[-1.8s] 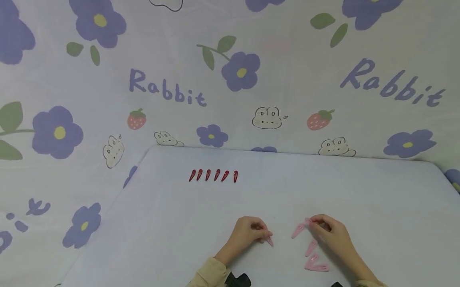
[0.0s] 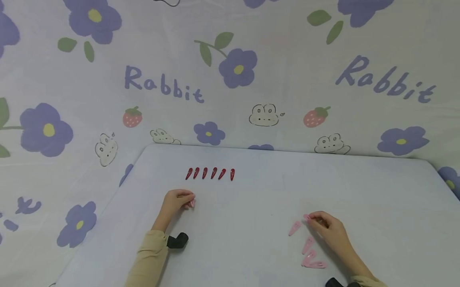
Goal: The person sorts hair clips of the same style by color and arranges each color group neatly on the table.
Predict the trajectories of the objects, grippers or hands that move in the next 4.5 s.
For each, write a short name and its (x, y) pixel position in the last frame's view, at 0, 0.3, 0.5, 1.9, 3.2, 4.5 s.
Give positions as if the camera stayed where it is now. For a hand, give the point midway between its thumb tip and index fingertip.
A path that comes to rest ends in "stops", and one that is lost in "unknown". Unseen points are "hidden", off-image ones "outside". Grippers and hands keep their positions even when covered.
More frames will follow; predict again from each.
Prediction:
pink snap hair clip: (193, 203) (185, 202) (180, 202) (180, 189) stops
pink snap hair clip: (307, 218) (307, 218) (306, 220) (303, 219) (264, 206) (200, 188)
left hand: (202, 191) (196, 189) (192, 190) (189, 186) stops
right hand: (305, 212) (305, 212) (305, 213) (302, 213) (266, 199) (208, 181)

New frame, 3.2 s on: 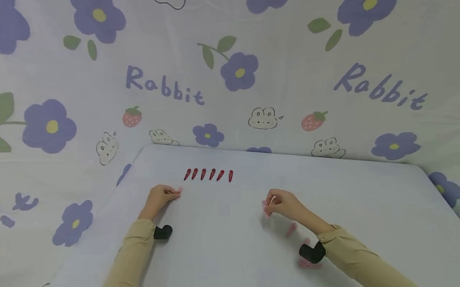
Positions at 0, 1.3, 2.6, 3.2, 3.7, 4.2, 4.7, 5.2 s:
pink snap hair clip: (265, 208) (199, 192) (188, 192) stops
right hand: (267, 202) (208, 184) (197, 184) (198, 186) (204, 186) (220, 183) (255, 191) (284, 204)

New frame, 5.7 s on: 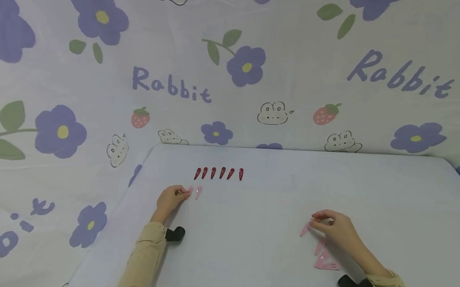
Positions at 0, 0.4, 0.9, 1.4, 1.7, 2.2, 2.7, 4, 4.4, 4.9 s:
pink snap hair clip: (305, 229) (306, 229) (307, 227) (299, 223) (289, 216) (259, 203) (230, 198) (208, 192) stops
right hand: (307, 213) (303, 218) (304, 218) (299, 211) (288, 205) (263, 195) (237, 190) (217, 186) stops

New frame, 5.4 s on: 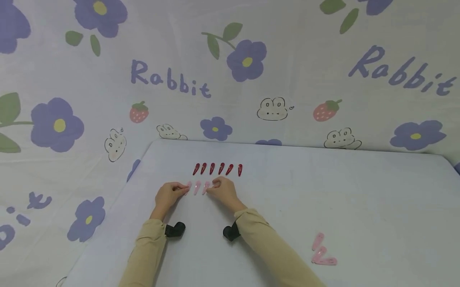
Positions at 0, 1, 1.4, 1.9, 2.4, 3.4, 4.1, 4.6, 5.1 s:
pink snap hair clip: (318, 241) (318, 241) (318, 241) (318, 241) (318, 242) (317, 233) (318, 225) (316, 219) (297, 196)
right hand: (216, 182) (230, 187) (265, 193) (307, 209) (315, 225) (315, 219) (314, 211) (312, 206) (294, 187)

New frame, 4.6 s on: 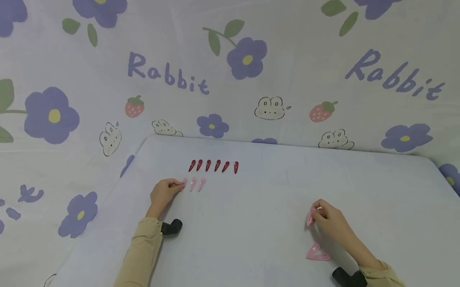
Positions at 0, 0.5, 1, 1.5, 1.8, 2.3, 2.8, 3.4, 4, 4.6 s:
pink snap hair clip: (310, 217) (293, 194) (266, 180) (235, 183) (226, 188) (219, 184) (216, 184) stops
right hand: (307, 204) (290, 185) (265, 174) (239, 178) (231, 180) (224, 176) (222, 177) stops

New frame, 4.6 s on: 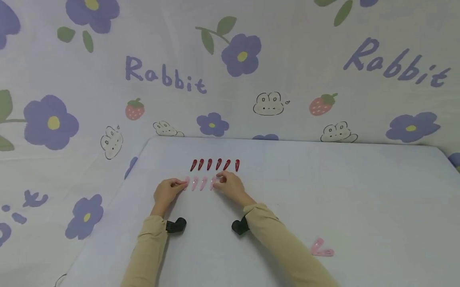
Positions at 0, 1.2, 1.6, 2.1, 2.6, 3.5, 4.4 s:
pink snap hair clip: (317, 246) (317, 246) (317, 246) (317, 246) (317, 246) (314, 244) (311, 239)
right hand: (221, 177) (263, 177) (282, 185) (309, 195) (315, 221) (310, 229) (305, 225)

